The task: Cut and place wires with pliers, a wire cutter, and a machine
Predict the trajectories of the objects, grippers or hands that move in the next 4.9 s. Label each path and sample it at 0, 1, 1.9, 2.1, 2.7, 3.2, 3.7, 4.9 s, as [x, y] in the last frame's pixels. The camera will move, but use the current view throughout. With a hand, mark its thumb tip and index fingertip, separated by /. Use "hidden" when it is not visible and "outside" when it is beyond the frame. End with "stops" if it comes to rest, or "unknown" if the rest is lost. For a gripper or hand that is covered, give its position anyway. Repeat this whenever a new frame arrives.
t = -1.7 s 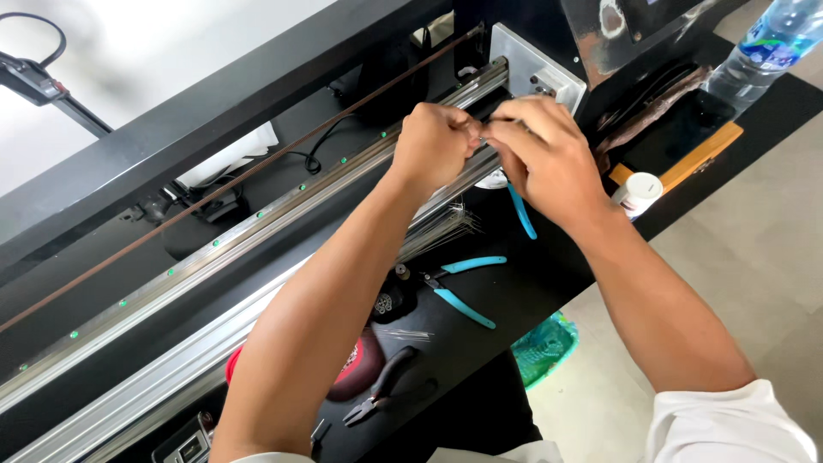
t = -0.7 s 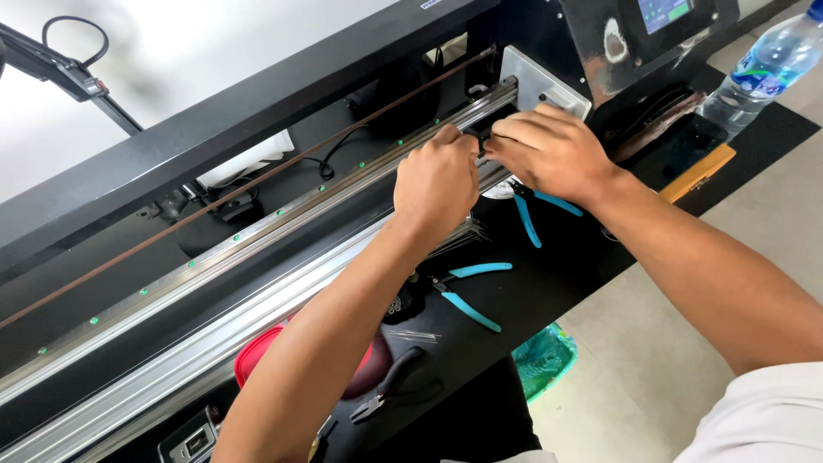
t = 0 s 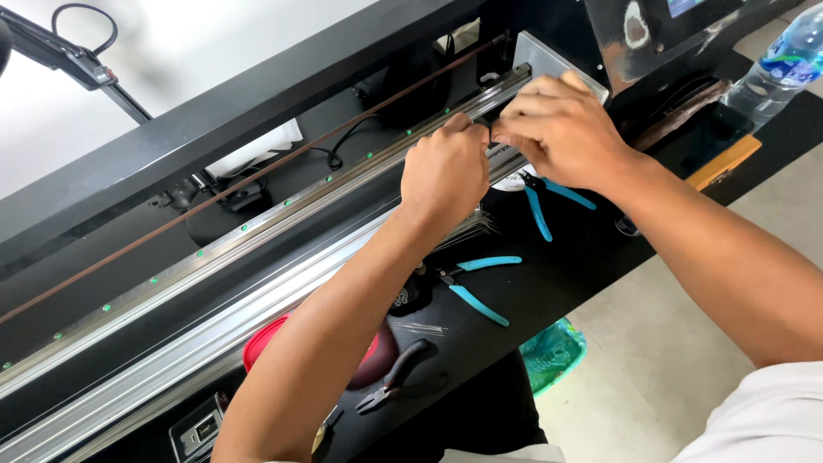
left hand: [478, 148]/[481, 150] [476, 150]/[478, 155] [471, 153]/[474, 154] [466, 155]/[474, 158] [469, 151]/[463, 158] [473, 197]/[467, 148] [465, 154]/[486, 153] [487, 152]/[492, 155]
right hand: [502, 136]/[503, 131] [498, 129]/[510, 133] [665, 32]/outside [646, 28]/outside [647, 26]/outside outside outside outside

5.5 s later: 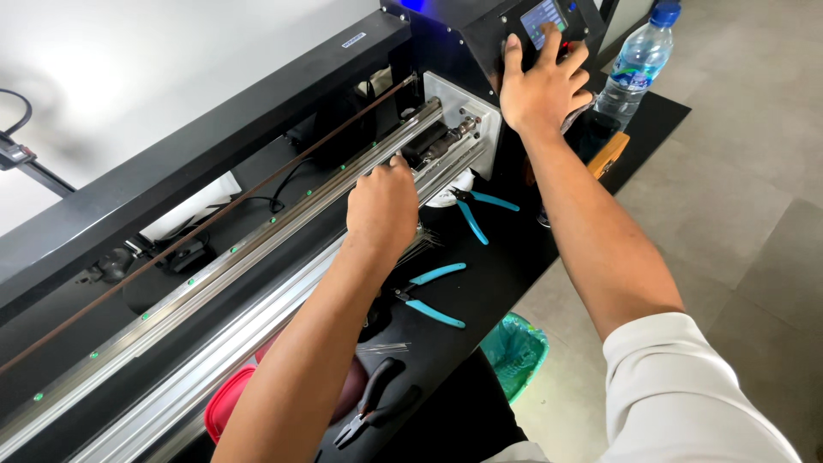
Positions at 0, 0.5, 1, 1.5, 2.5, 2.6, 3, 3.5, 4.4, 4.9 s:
left hand: [386, 206]/[392, 166] [392, 205]/[391, 182] [388, 202]/[398, 190] [406, 197]/[398, 159] [400, 196]/[401, 174] [400, 198]/[399, 174] [397, 197]/[398, 173] [395, 189]/[393, 151] [385, 184]/[379, 156] [184, 380]/[159, 374]
right hand: [517, 40]/[541, 31] [518, 40]/[543, 33] [517, 40]/[539, 33] [518, 38]/[539, 34] [519, 39]/[540, 33] [519, 39]/[539, 33] [520, 38]/[539, 32] [519, 36]/[548, 30] [488, 41]/[521, 40] unknown

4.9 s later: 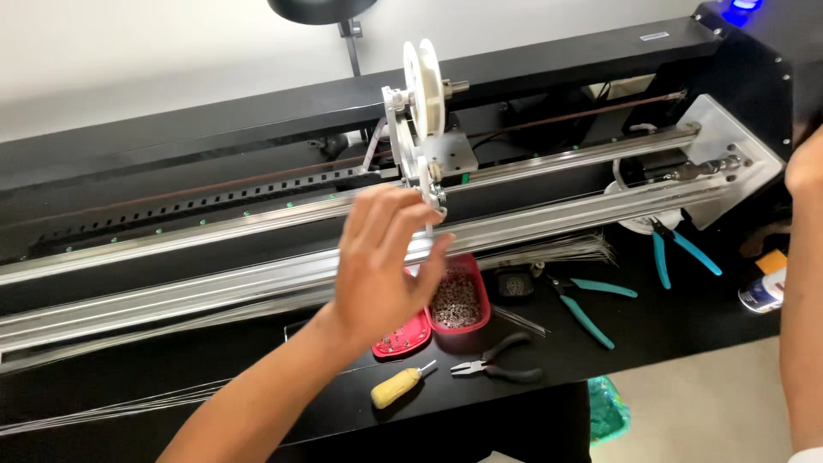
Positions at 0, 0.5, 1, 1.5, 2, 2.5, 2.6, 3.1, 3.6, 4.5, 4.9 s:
blue-handled wire cutter: [673, 244] [673, 244] [673, 244] [673, 244] [673, 244] [673, 244] [673, 244] [673, 244] [673, 244] [671, 211] [661, 201]
left hand: [449, 233]/[438, 219] [415, 240]/[411, 220] [444, 228]/[444, 222] [482, 223]/[475, 210] [521, 223]/[512, 208] [555, 217]/[539, 200] [561, 216]/[545, 199] [583, 214]/[566, 192] [596, 207]/[585, 187] [606, 188]/[602, 191] [605, 186]/[601, 192]

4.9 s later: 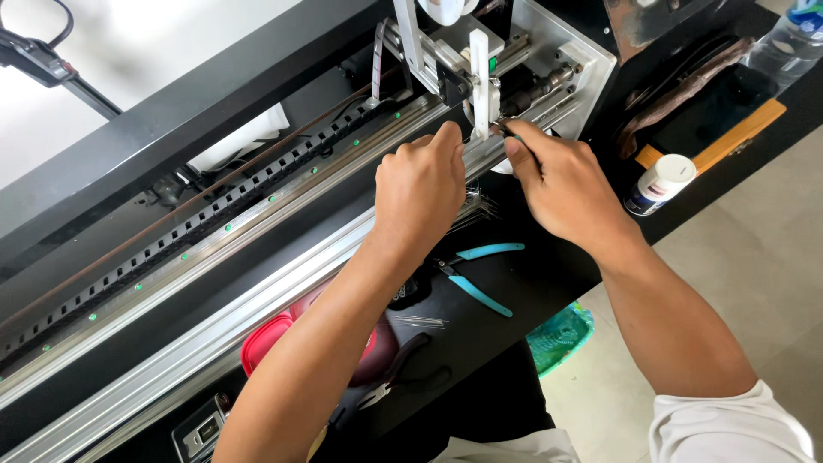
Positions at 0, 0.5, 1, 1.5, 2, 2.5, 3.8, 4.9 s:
blue-handled wire cutter: [517, 139] [517, 143] [527, 150] [540, 141] [553, 166] hidden hidden hidden
left hand: [452, 145]/[454, 150] [452, 145]/[455, 147] [451, 147]/[455, 146] [448, 152]/[449, 145] [387, 191]/[395, 195] [290, 304]/[277, 292] outside outside
right hand: [511, 138]/[497, 134] [518, 137]/[504, 135] [515, 138]/[503, 136] [529, 131]/[524, 146] [543, 183]/[559, 149] [430, 354]/[433, 323] outside outside

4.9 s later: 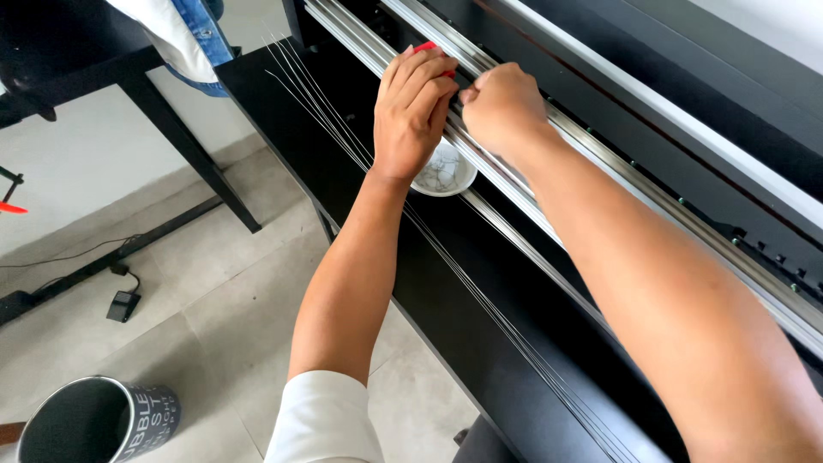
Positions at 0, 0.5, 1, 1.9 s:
right hand: [478, 95]/[479, 119] [487, 101]/[478, 110] [474, 100]/[470, 105] [457, 97]/[458, 105]

